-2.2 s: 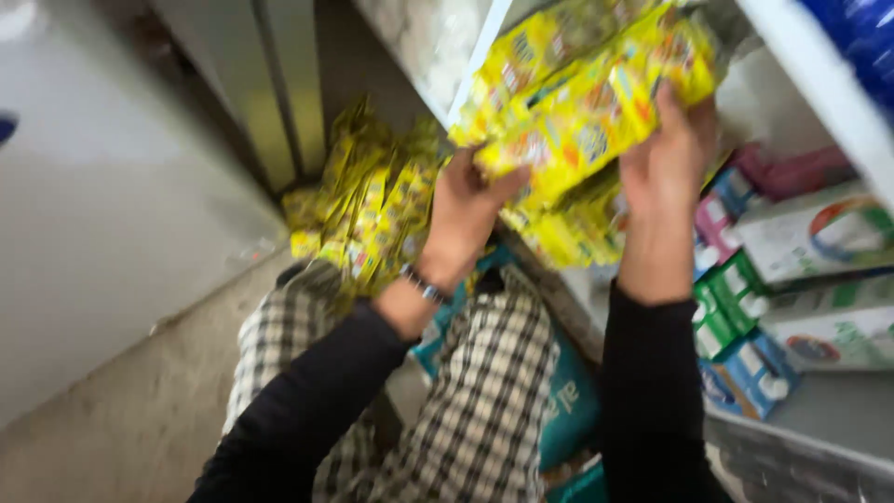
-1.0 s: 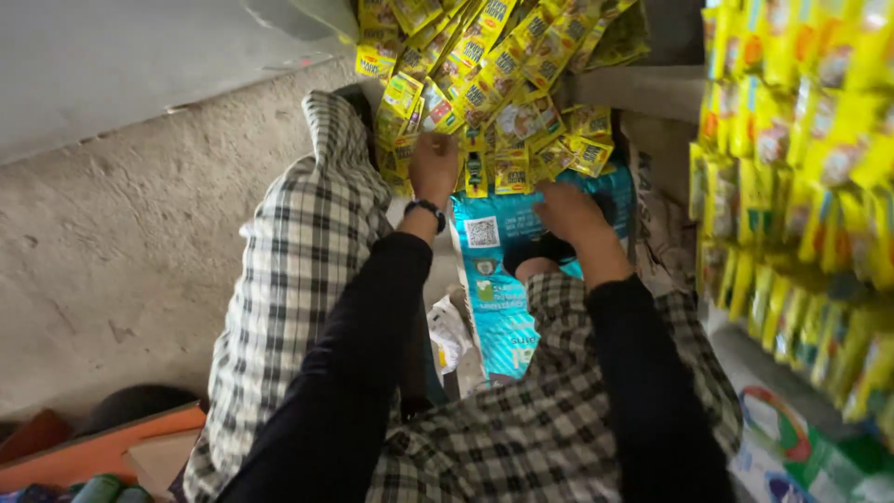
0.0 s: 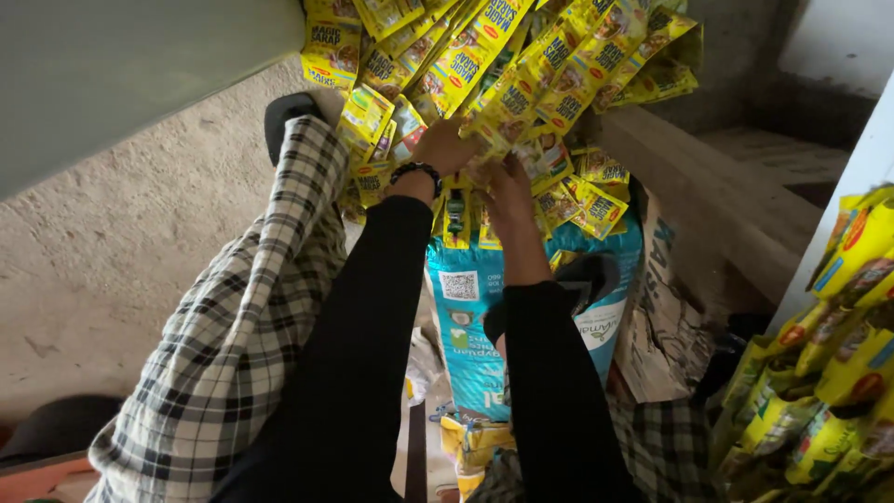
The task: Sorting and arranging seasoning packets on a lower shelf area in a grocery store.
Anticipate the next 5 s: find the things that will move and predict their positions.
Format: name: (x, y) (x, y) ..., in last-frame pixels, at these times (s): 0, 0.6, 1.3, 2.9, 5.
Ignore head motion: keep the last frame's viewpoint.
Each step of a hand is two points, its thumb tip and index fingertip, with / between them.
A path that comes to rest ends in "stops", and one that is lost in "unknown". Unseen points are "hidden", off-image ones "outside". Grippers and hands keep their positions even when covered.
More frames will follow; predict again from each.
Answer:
bunch of yellow Magic Sarap strips: (528, 88) (522, 99) (483, 274) outside outside
left hand: (479, 146)/(461, 118) (483, 149)/(463, 131) (485, 325)/(467, 292) outside unknown
right hand: (492, 162)/(495, 149) (497, 160)/(496, 150) (501, 242)/(467, 252) outside outside

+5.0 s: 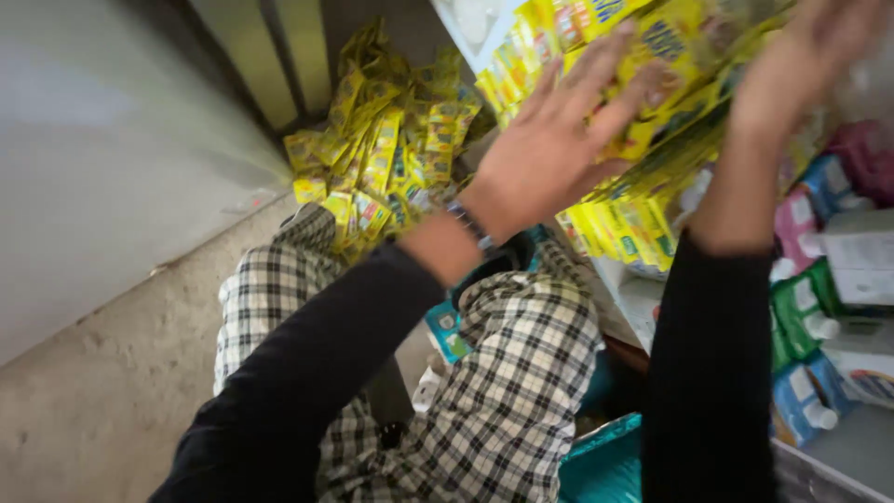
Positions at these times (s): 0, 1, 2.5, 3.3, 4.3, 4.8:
long yellow Magic Sarap strip: (409, 139) (409, 139) (370, 192) (414, 272) (488, 278) (429, 303)
left hand: (606, 167)/(642, 63) (357, 218)/(341, 201) (364, 247)/(354, 244) (376, 439)/(369, 421) (382, 402)/(380, 365) (306, 402)/(310, 362)
right hand: (828, 22)/(842, 2) (388, 225)/(389, 210) (384, 255)/(385, 261) (413, 237)/(401, 220) (557, 258)/(567, 236) (543, 284)/(535, 249)

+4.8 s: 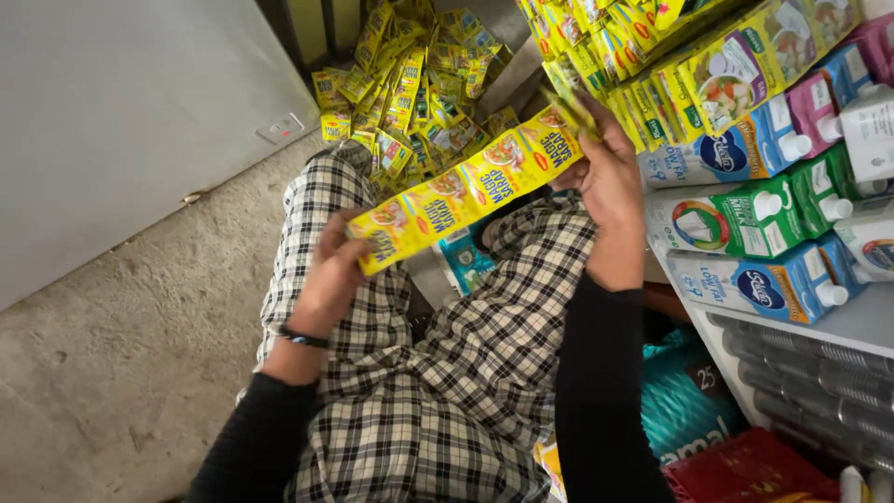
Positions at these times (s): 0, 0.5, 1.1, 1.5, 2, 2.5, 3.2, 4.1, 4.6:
long yellow Magic Sarap strip: (475, 184) (553, 123) outside outside hidden hidden hidden hidden hidden
short yellow Magic Sarap strip: hidden hidden hidden hidden hidden hidden (422, 162) (465, 203) (472, 194)
left hand: (369, 247)/(372, 218) (402, 171)/(402, 136) outside outside (441, 108)/(430, 111) (428, 156)/(421, 154) (404, 172)/(398, 178) (463, 205)/(455, 184) (449, 225)/(439, 209)
right hand: (589, 133)/(582, 104) (705, 103)/(739, 48) outside unknown

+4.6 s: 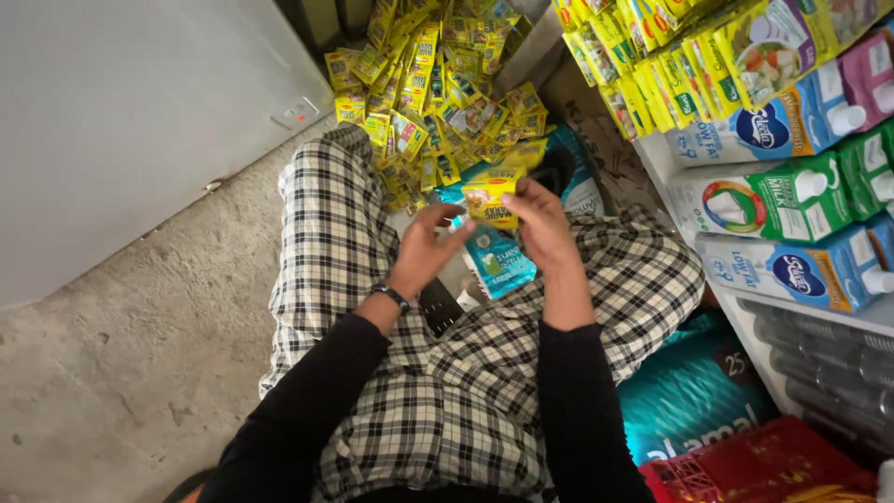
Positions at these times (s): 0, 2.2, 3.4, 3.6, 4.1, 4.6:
short yellow Magic Sarap strip: (496, 196) outside hidden hidden hidden hidden
short yellow Magic Sarap strip: hidden hidden (502, 153) (502, 153) (502, 153) (467, 162)
left hand: (471, 229)/(462, 212) outside (468, 157)/(460, 147) (466, 172)/(457, 165) (460, 182)/(452, 180) (444, 178)/(443, 186)
right hand: (507, 198)/(504, 190) outside (509, 168)/(504, 154) (502, 180)/(502, 169) (500, 158)/(502, 165) (479, 172)/(479, 180)

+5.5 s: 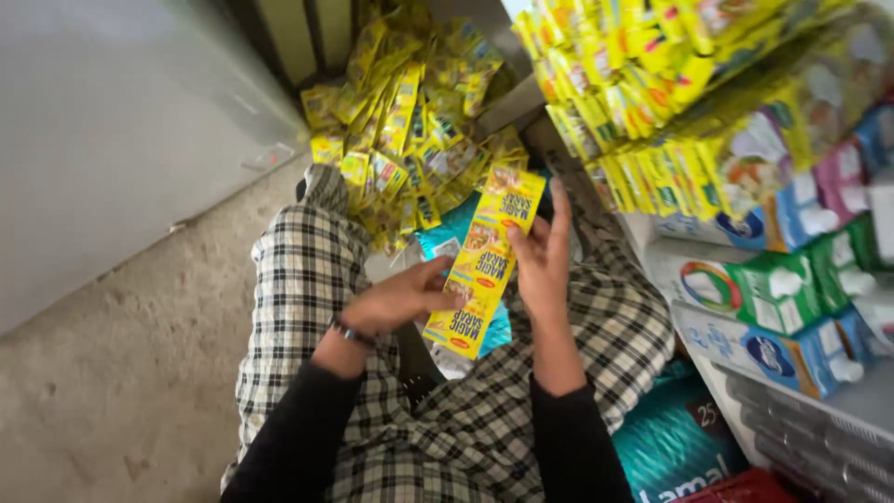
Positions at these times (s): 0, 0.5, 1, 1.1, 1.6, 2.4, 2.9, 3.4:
short yellow Magic Sarap strip: (485, 261) (739, 49) hidden hidden hidden hidden hidden hidden
bundle of yellow seasoning sachet strips: hidden hidden hidden hidden hidden hidden (354, 70) (388, 130)
left hand: (465, 291)/(474, 269) (608, 98)/(579, 108) unknown
right hand: (512, 225)/(548, 186) (858, 19)/(892, 11) (701, 69)/(704, 73) (568, 161)/(566, 156) (454, 268)/(455, 259) (375, 92)/(375, 83) (351, 88)/(351, 70) (400, 147)/(409, 127)

